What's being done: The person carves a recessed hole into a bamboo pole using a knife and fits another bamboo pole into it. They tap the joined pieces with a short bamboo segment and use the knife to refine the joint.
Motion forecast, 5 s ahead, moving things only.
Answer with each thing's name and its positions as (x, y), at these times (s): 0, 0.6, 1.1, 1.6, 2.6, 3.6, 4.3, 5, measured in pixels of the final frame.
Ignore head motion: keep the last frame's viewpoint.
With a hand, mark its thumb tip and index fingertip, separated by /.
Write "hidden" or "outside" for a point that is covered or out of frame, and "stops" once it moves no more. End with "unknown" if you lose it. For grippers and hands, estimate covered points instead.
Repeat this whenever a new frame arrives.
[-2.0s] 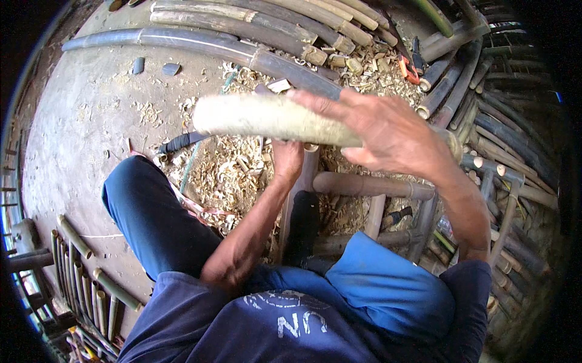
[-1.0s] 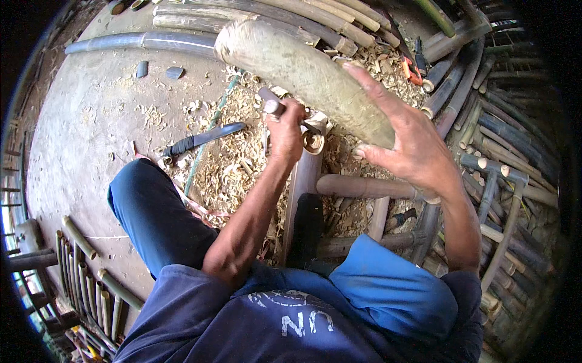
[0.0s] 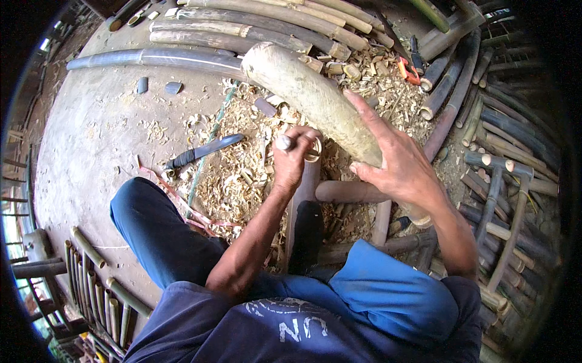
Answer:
short pale bamboo segment: (341, 123) (383, 135) (393, 118) stops
dark metal chisel: (293, 145) (270, 127) (266, 187) stops
long blue-grey bamboo pole: (202, 61) (202, 61) (202, 61) (155, 67) outside (507, 62) hidden (64, 33)
left hand: (310, 134)/(316, 134) (279, 106)/(281, 112) (258, 156)/(258, 151) (211, 95)/(222, 105) unknown
right hand: (359, 164)/(353, 92) (369, 140)/(390, 107) (361, 112)/(376, 90) (355, 148)/(360, 114) (332, 168)/(329, 128) (362, 136)/(360, 118) (341, 161)/(346, 159) (337, 165)/(347, 152)

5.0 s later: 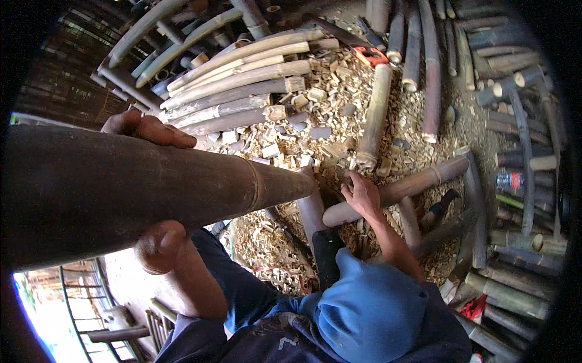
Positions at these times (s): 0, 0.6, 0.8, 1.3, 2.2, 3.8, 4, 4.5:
long blue-grey bamboo pole: (91, 195) (131, 206) (161, 202) (215, 182) (183, 158) stops
dark curved carving knife with black-wrapped handle: (437, 209) (437, 209) (437, 209) (444, 209) (453, 209) (333, 179) (311, 172) (287, 159)
left hand: (169, 230)/(123, 114) (138, 205)/(142, 188) (171, 190)/(181, 182) (201, 173)/(207, 171) (287, 177)/(286, 173) (352, 190)/(362, 156) (337, 170)/(333, 136) (318, 163)/(284, 137)
right hand: (343, 186)/(349, 170) (322, 197)/(320, 168) (354, 192)/(355, 161) (356, 165)/(347, 127) (463, 191)/(457, 193) (356, 165)/(360, 164) (338, 164)/(340, 151) (324, 159)/(318, 154)

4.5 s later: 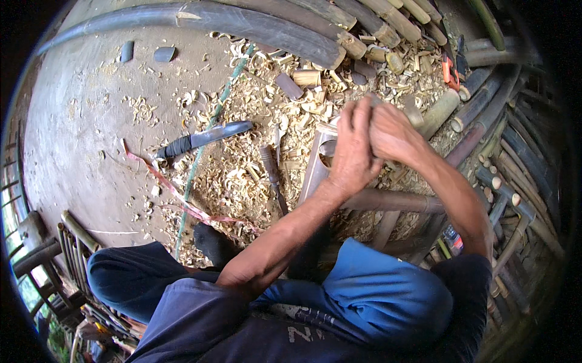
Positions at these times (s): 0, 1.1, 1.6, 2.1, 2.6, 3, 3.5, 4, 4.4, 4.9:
dark curved carving knife with black-wrapped handle: (368, 136) (369, 189) (369, 178) (364, 177) (358, 198) (345, 204) (341, 204) (300, 217) (299, 195) (310, 214)
left hand: (375, 149)/(368, 97) (373, 199)/(389, 142) (378, 194)/(382, 135) (373, 196)/(384, 154) (362, 209)/(377, 175) (345, 219)/(372, 192) (344, 205)/(371, 188) (285, 240)/(279, 215) (285, 205)/(278, 195) (313, 238)/(295, 221)
right hand: (370, 138)/(367, 129) (354, 193)/(352, 169) (360, 184)/(355, 166) (356, 183)/(356, 162) (349, 187)/(348, 172) (337, 188)/(340, 173) (331, 182)/(337, 168) (332, 185)/(316, 194) (318, 175)/(303, 179) (328, 176)/(320, 186)

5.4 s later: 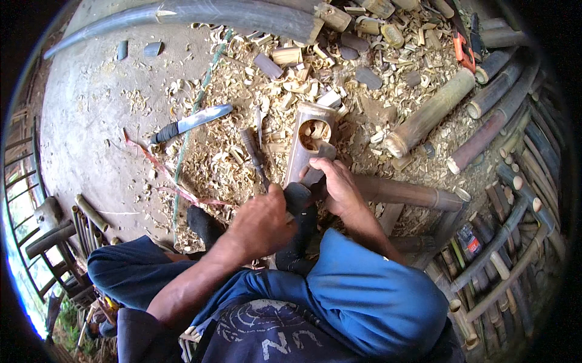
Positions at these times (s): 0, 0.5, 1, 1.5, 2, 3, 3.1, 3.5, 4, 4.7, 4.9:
dark curved carving knife with black-wrapped handle: (298, 194) (292, 204) (269, 123) (245, 138) (238, 132) (257, 138) (263, 132) (282, 157) (359, 177) (362, 155) (366, 149)
left hand: (290, 222)/(272, 204) (294, 229)/(283, 207) (237, 120)/(234, 118) (234, 161)/(225, 144) (221, 152)/(221, 132) (246, 152)/(242, 134) (247, 146)/(240, 129) (268, 171)/(257, 152) (359, 197)/(401, 176) (370, 182)/(396, 157) (374, 167)/(406, 142)
right hand: (314, 161)/(305, 174) (306, 172)/(303, 180) (301, 126)/(288, 122) (277, 121)/(268, 124) (273, 116)/(262, 119) (287, 125)/(276, 127) (295, 122)/(283, 124) (306, 147)/(288, 144) (359, 162)/(362, 153) (368, 152)/(375, 140) (374, 144)/(380, 132)

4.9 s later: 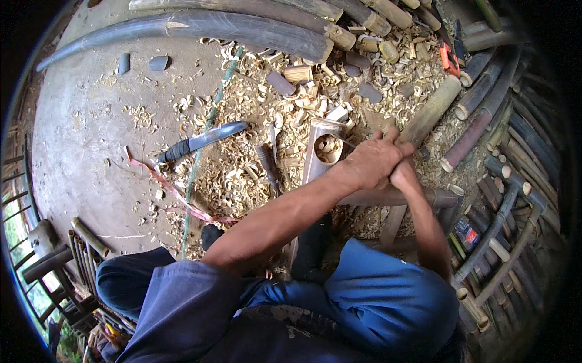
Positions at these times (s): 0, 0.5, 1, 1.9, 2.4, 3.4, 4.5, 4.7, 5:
dark curved carving knife with black-wrapped handle: (373, 159) (369, 147) (356, 133) (276, 184) (283, 187) (286, 179) (284, 176) (282, 172) (307, 171)
left hand: (382, 174)/(409, 150) (378, 165)/(402, 125) (372, 146)/(374, 87) (271, 203)/(260, 189) (283, 210)/(268, 202) (271, 198)/(262, 186) (270, 194)/(259, 184) (270, 194)/(254, 184) (288, 181)/(285, 167)
right hand: (378, 154)/(382, 143) (373, 146)/(380, 133) (367, 127)/(365, 115) (303, 152)/(295, 158) (304, 155)/(295, 161) (318, 154)/(307, 156) (316, 152)/(305, 152) (313, 147)/(301, 150) (336, 154)/(323, 156)

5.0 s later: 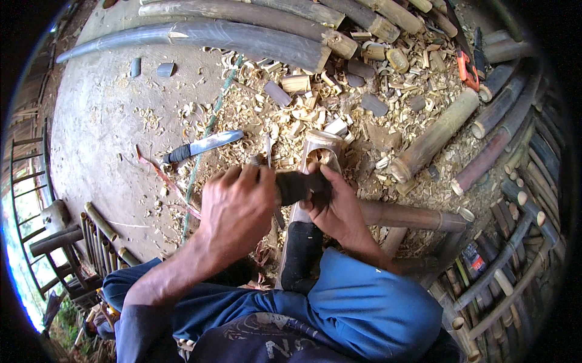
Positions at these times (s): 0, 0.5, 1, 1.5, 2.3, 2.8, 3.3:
dark curved carving knife with black-wrapped handle: (289, 186) (281, 193) (295, 224) (275, 181) (369, 203) (364, 185) (359, 186)
left hand: (265, 196)/(262, 183) (245, 195)/(242, 190) (286, 244)/(279, 235) (237, 189)/(239, 179) (367, 254)/(380, 216) (370, 199)/(390, 144) (367, 201)/(375, 158)
right hand: (325, 170)/(311, 171) (308, 183)/(292, 183) (314, 190)/(308, 202) (307, 177)/(292, 177) (366, 203)/(367, 202) (368, 189)/(365, 171) (358, 192)/(352, 174)

